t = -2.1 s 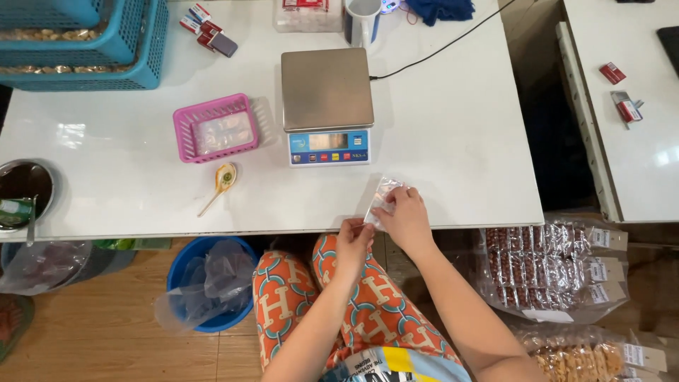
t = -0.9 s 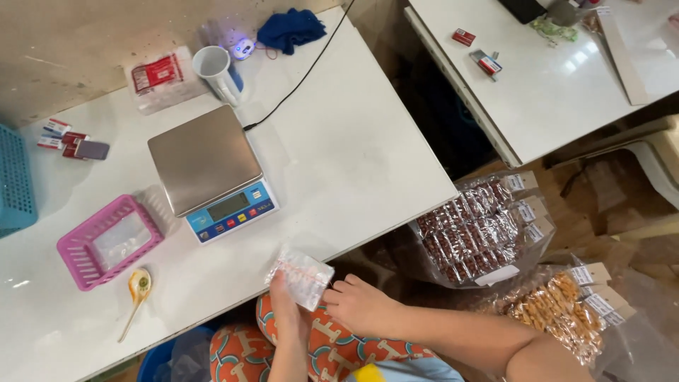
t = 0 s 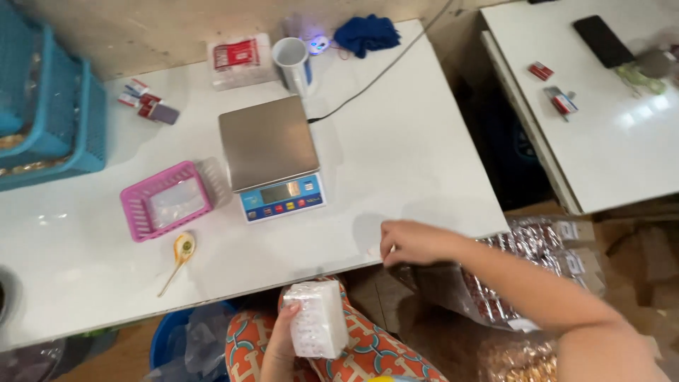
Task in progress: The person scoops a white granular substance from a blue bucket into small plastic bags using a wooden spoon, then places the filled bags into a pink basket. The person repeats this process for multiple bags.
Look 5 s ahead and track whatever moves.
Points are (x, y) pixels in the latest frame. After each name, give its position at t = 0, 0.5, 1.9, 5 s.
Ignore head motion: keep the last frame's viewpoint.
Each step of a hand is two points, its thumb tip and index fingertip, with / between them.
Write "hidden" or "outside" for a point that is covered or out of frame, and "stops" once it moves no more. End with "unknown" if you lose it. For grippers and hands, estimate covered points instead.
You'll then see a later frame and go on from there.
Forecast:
white stack of small plastic bags: (316, 319) (305, 294) (325, 298) (363, 250)
clear flat pack of plastic bags: (323, 318) (309, 293) (270, 270) (270, 270)
red rubber band: (385, 253) (343, 157) hidden hidden
clear printed plastic wrapper: (312, 322) (305, 294) (325, 298) (363, 250)
left hand: (299, 302)/(316, 289) (282, 284)/(296, 275) (326, 299)/(326, 280) (325, 327)/(330, 323)
right hand: (385, 260)/(386, 261) (336, 161)/(338, 148) (328, 307)/(313, 261) (349, 238)/(353, 254)

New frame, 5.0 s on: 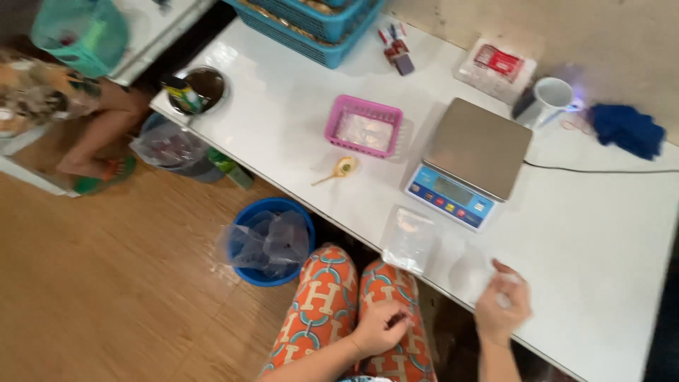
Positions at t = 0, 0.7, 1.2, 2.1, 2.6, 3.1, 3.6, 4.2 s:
white stack of small plastic bags: (505, 289) (580, 316) (477, 301) (419, 324) (587, 305) (601, 338) (591, 339) (517, 294)
clear printed plastic wrapper: (505, 289) (580, 316) (477, 301) (419, 324) (587, 305) (601, 338) (591, 339) (517, 294)
left hand: (406, 314)/(410, 315) (403, 313)/(406, 313) (413, 319)/(417, 291) (413, 319)/(420, 308) (342, 288)/(326, 259) stops
right hand: (500, 270)/(492, 284) (603, 314)/(593, 327) (491, 284)/(498, 304) (425, 324)/(442, 319) (597, 289)/(606, 305) (610, 342)/(614, 350) (594, 330)/(602, 345) (533, 292)/(533, 302)

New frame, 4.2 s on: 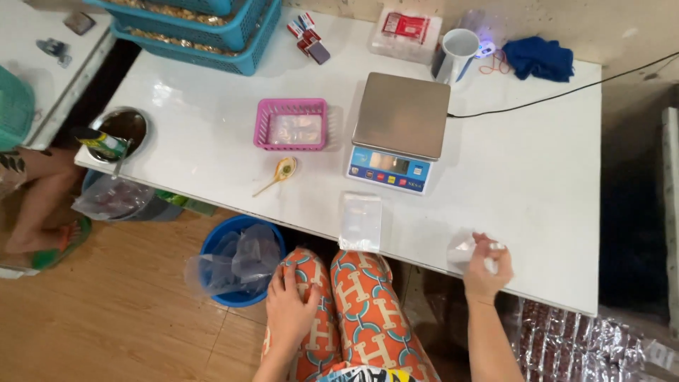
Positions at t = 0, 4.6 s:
white stack of small plastic bags: (474, 253) (460, 310)
clear printed plastic wrapper: (474, 253) (460, 310)
right hand: (488, 247)/(489, 256) (465, 335)/(468, 277)

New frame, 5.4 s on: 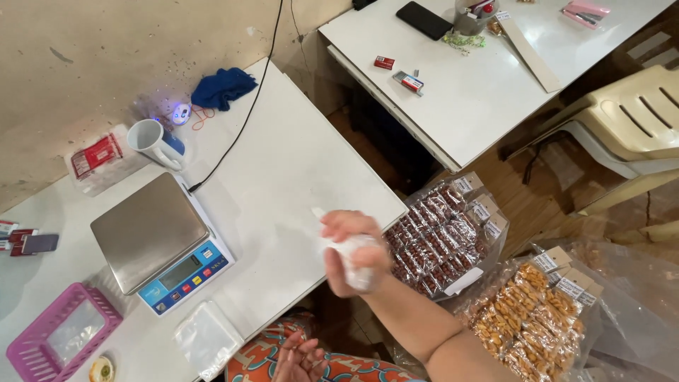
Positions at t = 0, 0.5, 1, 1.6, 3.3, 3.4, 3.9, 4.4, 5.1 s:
white stack of small plastic bags: (348, 253) (332, 287) (328, 290) (322, 278) (300, 323) (300, 292) (287, 266) (294, 284) (286, 289)
clear printed plastic wrapper: (348, 253) (332, 287) (328, 290) (322, 278) (300, 323) (300, 292) (287, 266) (294, 284) (286, 289)
left hand: (290, 347)/(299, 331) (292, 342)/(301, 329) (293, 353)/(303, 336) (284, 353)/(301, 330) (300, 345)/(303, 336) (295, 343)/(296, 329) (306, 340)/(308, 331) (313, 339)/(316, 333) (311, 333)/(314, 329)
right hand: (330, 248)/(349, 258) (337, 288)/(346, 307) (343, 295)/(352, 309) (306, 271)/(309, 280) (290, 305)/(306, 307) (292, 271)/(312, 279) (275, 262)/(290, 275) (282, 278)/(301, 291) (291, 277)/(315, 285)

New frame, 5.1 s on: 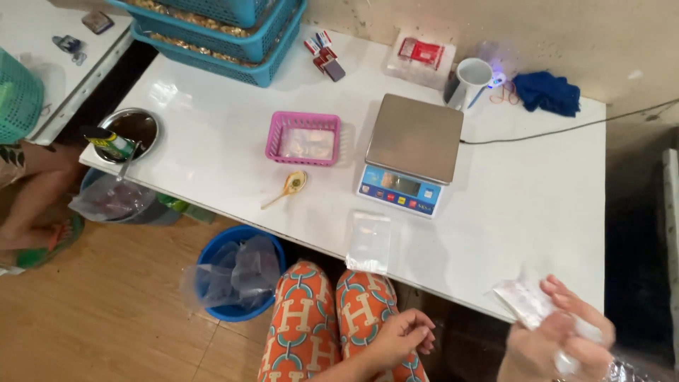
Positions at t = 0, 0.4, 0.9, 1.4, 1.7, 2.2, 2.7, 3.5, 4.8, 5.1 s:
white stack of small plastic bags: (536, 309) (516, 299) (513, 300) (518, 303) (460, 285) (458, 284) (458, 287) (452, 282) (385, 314) (370, 305)
clear printed plastic wrapper: (536, 309) (516, 299) (513, 300) (518, 303) (460, 285) (458, 284) (458, 287) (452, 282) (385, 314) (370, 305)
left hand: (426, 328)/(432, 329) (430, 329)/(434, 330) (430, 335)/(436, 334) (429, 333)/(433, 333) (430, 335)/(436, 335) (429, 339)/(434, 341) (424, 335)/(430, 336) (423, 336)/(429, 337) (379, 316)/(379, 299) (339, 307)/(335, 309)
right hand: (569, 312)/(567, 337) (519, 288)/(510, 302) (530, 291)/(522, 309) (527, 298)/(530, 311) (458, 272)/(466, 297) (456, 270)/(463, 294) (458, 275)/(462, 300) (453, 283)/(458, 270) (396, 309)/(388, 310) (382, 299)/(376, 293)

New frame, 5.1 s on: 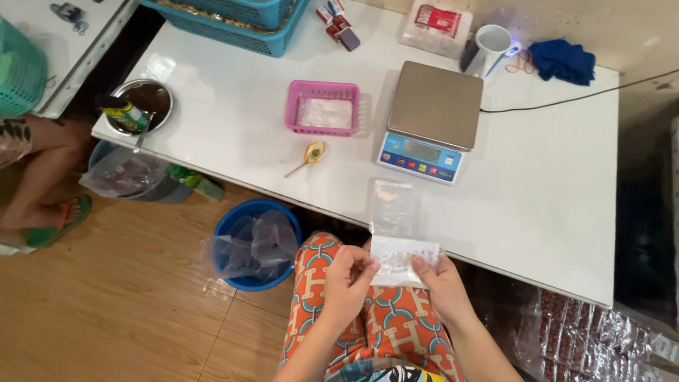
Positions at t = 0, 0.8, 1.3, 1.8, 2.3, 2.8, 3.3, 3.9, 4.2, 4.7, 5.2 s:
white stack of small plastic bags: (404, 261) (369, 211) (321, 247) (309, 255) (263, 313) (219, 337) (218, 325) (245, 313) (258, 312) (259, 308) (260, 304)
clear printed plastic wrapper: (404, 261) (369, 211) (324, 250) (315, 259) (278, 289) (265, 264) hidden hidden hidden hidden hidden
left hand: (375, 263)/(372, 265) (325, 276)/(326, 272) (294, 271)/(302, 281) (294, 293)/(300, 288) (249, 313)/(254, 302) (203, 339)/(209, 330) (204, 326)/(208, 319) (236, 313)/(232, 307) (239, 316)/(246, 312) (243, 311)/(248, 308) (245, 310)/(251, 308)
right hand: (414, 256)/(406, 251) (387, 207)/(382, 212) (338, 243)/(336, 244) (322, 246)/(321, 238) (278, 277)/(271, 281) (261, 270)/(279, 260) (278, 275)/(259, 268) (249, 297)/(253, 294) (266, 294)/(261, 294) (264, 291)/(259, 288) (266, 286)/(259, 286)

